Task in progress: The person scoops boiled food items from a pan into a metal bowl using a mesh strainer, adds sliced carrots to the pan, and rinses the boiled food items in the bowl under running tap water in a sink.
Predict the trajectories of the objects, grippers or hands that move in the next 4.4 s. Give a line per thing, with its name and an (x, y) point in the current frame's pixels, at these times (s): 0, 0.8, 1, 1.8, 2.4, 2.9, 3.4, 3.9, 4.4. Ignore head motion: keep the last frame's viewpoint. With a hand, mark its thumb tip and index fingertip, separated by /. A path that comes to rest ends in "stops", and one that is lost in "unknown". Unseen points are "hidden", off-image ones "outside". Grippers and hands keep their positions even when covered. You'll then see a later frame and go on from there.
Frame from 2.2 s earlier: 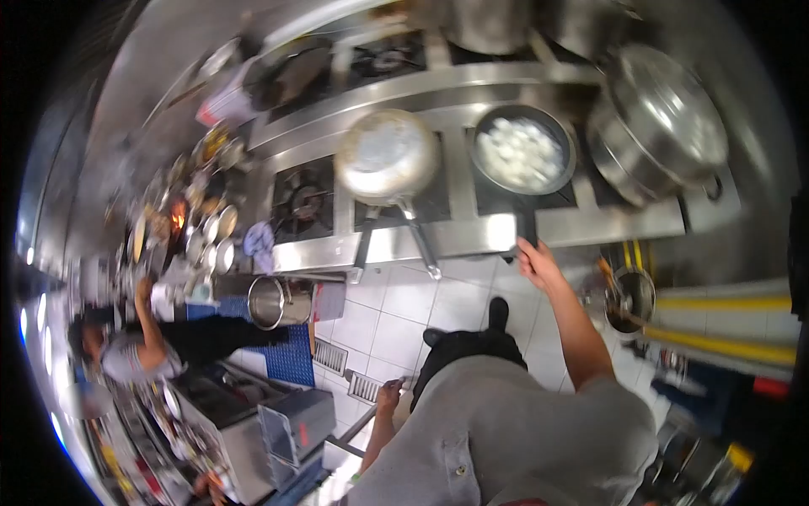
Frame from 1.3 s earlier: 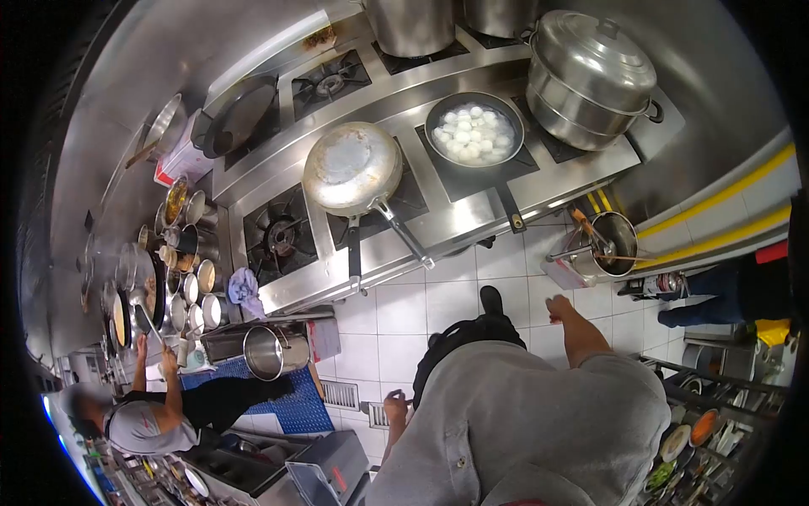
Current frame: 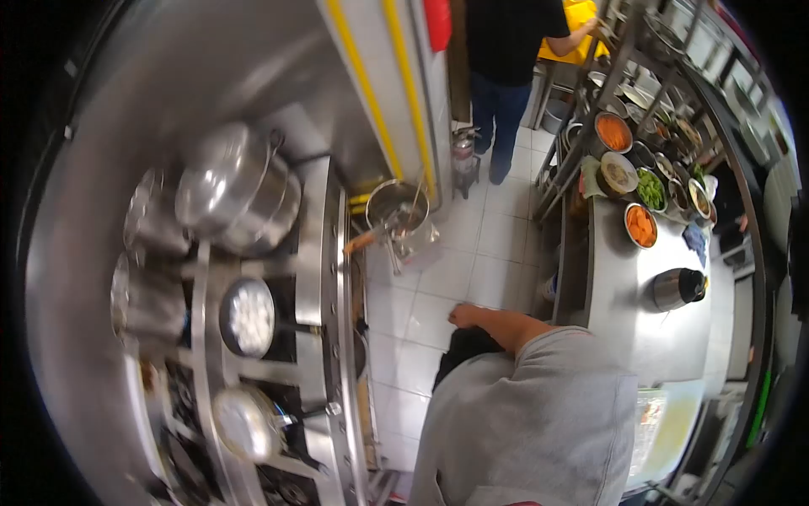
small metal bowl: hidden hidden hidden hidden hidden hidden hidden (728, 167) (606, 285)
left hand: (418, 436)/(417, 434) (467, 229)/(465, 226) (517, 198)/(517, 196) (533, 156)/(530, 157) (532, 145)/(528, 147) (539, 148)/(535, 149) (520, 154)/(518, 155) (557, 157)/(558, 162) (609, 255)/(604, 253)
right hand: (447, 319)/(454, 320) (666, 137)/(662, 134) (706, 81)/(702, 83) (715, 76)/(716, 77) (723, 91)/(723, 93) (733, 83)/(734, 87) (720, 53)/(726, 53) (714, 184)/(724, 167) (574, 266)/(581, 274)

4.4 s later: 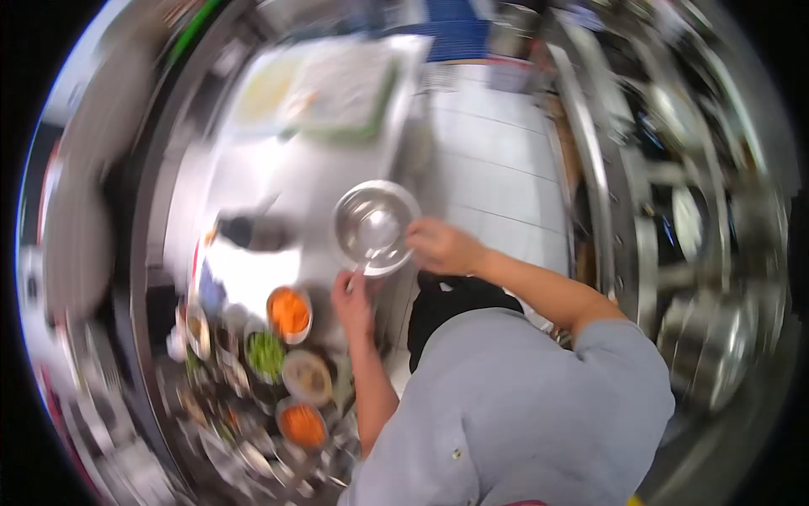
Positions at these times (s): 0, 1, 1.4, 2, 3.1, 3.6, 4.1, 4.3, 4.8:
small metal bowl: (377, 228) (456, 195) (487, 165) (471, 106) (453, 35) (476, 7) (485, 9) (482, 10) (503, 18)
left hand: (359, 270)/(363, 276) (435, 205)/(432, 207) (466, 172)/(460, 172) (459, 121)/(457, 117) (451, 35)/(445, 40) (476, 3)/(470, 6) (484, 3)/(479, 5) (479, 6)/(474, 9) (487, 17)/(483, 19)
right hand: (419, 257)/(413, 245) (537, 294)/(537, 293) (541, 296)/(538, 300) (546, 152)/(540, 155) unknown

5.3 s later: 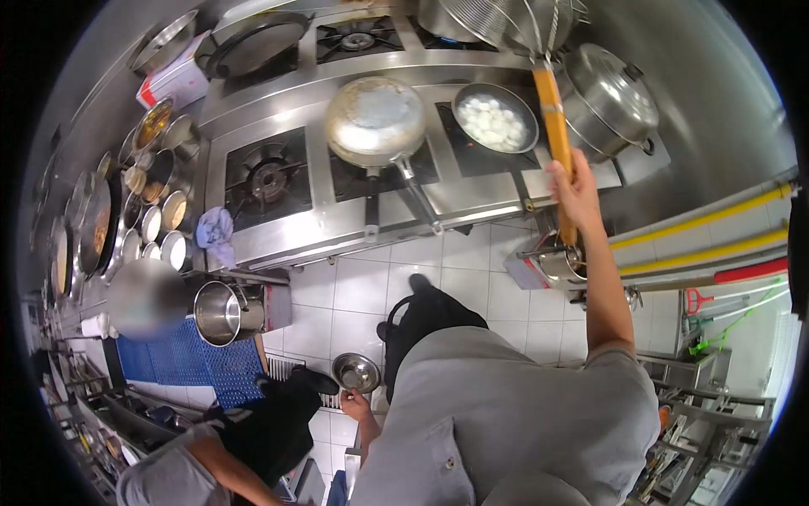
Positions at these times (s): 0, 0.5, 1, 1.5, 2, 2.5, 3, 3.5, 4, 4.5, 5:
small metal bowl: (356, 373) (395, 351) (422, 331) (409, 337) (409, 341) (409, 348) (435, 300) (476, 186) (483, 176) (482, 167) (478, 178)
mesh strainer with wooden handle: (544, 78) (568, 134) (562, 126) (560, 124) (558, 137) (555, 140) (555, 147) (572, 144) (574, 153) (555, 178) (542, 194)
white boiled food balls: (492, 123) (492, 123) (492, 123) (492, 123) (492, 123) (484, 129) (487, 128) (509, 114) (512, 122) (482, 155) (454, 187)
left hand: (354, 387)/(351, 392) (391, 365)/(386, 369) (419, 344)/(414, 350) (405, 351)/(401, 357) (406, 357)/(403, 362) (406, 365)/(402, 368) (435, 329)/(430, 332) (469, 215)/(468, 225) (472, 192)/(472, 202) (475, 179)/(476, 188) (471, 196)/(474, 203)
right hand: (546, 156)/(546, 144) (592, 183)/(595, 167) (592, 162)/(590, 146) (596, 157)/(595, 146) (593, 168)/(589, 168) (585, 167)/(580, 167) (579, 178)/(575, 182) (592, 181)/(587, 184) (592, 193)/(586, 196) (589, 232)/(581, 225) (581, 241)/(579, 222)

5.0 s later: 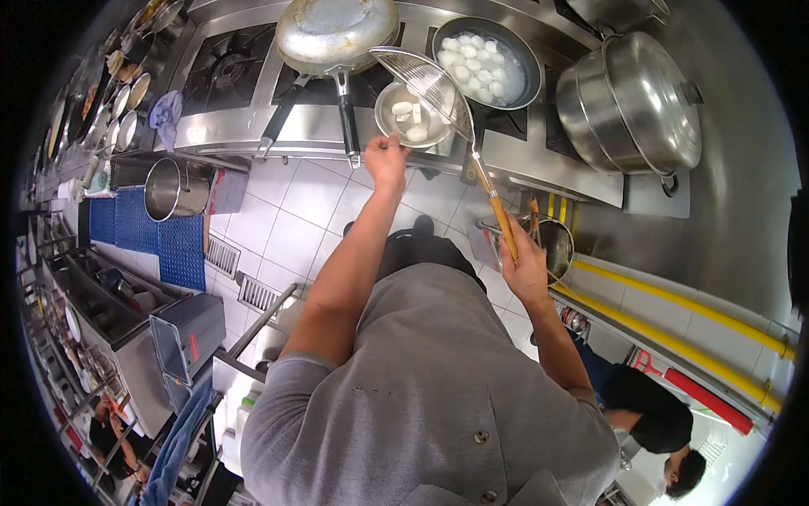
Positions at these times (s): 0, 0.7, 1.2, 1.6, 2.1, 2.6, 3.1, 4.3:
small metal bowl: (412, 114) (410, 122) (404, 121) (403, 125) (380, 138) (365, 142) (386, 132) (403, 113)
mesh strainer with wooden handle: (477, 158) (478, 153) (550, 97) (552, 98) (525, 104) (512, 98) (525, 110) (494, 141)
white boiled food balls: (411, 120) (409, 122) (398, 120) (398, 125) (375, 139) (360, 141) (381, 130) (401, 111)
left hand: (395, 131)/(395, 141) (392, 144)/(396, 148) (395, 149)/(390, 151) (393, 151)/(387, 155) (362, 172)/(356, 178) (345, 179)/(339, 185) (365, 163)/(361, 165) (394, 135)/(389, 137)
right hand: (504, 241)/(511, 216) (495, 236)/(504, 209) (560, 162)/(568, 142) (562, 160)/(563, 149) (539, 160)/(535, 159) (520, 149)/(517, 149) (534, 160)/(527, 162) (513, 231)/(511, 213)

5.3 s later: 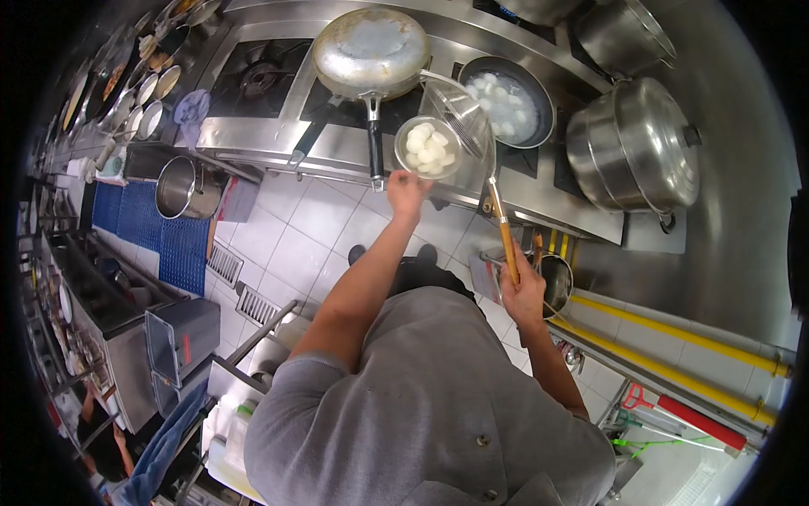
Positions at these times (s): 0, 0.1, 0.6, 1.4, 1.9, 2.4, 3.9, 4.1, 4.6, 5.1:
mesh strainer with wooden handle: (490, 180) (516, 167) (562, 137) (523, 141) (524, 144) (529, 141) (536, 152) (528, 158) (486, 179) (489, 181)
left hand: (415, 173)/(413, 174) (413, 172)/(409, 173) (415, 172)/(410, 171) (481, 213)/(485, 211) (453, 183)/(456, 173) (458, 109)/(455, 95) (419, 179)/(416, 180) (411, 174)/(418, 186) (437, 164)/(395, 146) (432, 167)/(394, 144)
right hand: (506, 264)/(517, 237) (521, 258)/(532, 231) (568, 197)/(574, 180) (524, 192)/(518, 192) (527, 198)/(520, 197) (530, 197)/(524, 196) (545, 217)/(538, 215) (542, 229)/(534, 226) (505, 267)/(509, 245) (514, 270)/(522, 242)

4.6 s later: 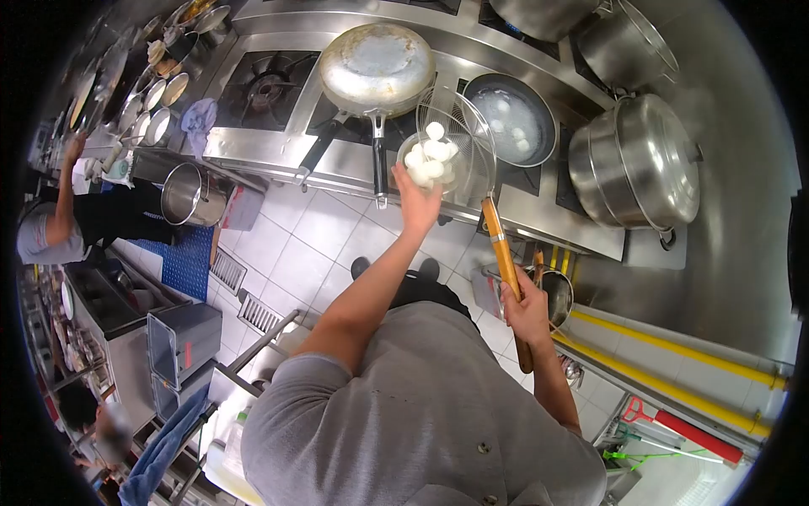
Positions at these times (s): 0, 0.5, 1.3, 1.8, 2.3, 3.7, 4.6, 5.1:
mesh strainer with wooden handle: (487, 200) (489, 202) (488, 197) (563, 155) (555, 162) (524, 157) (546, 156) (516, 155)
left hand: (440, 183)/(398, 164) (434, 186)/(397, 162) (440, 167)/(438, 152) (447, 222)/(445, 207) (404, 237)/(402, 221) (422, 191)/(422, 176) (406, 238)/(408, 229) (393, 232)/(394, 222)
right hand: (504, 287)/(509, 264) (512, 289)/(521, 262) (503, 284)/(514, 257) (562, 223)/(571, 205) (549, 226)/(557, 212) (522, 210)/(515, 210) (522, 208)/(528, 197) (501, 204)/(497, 200)

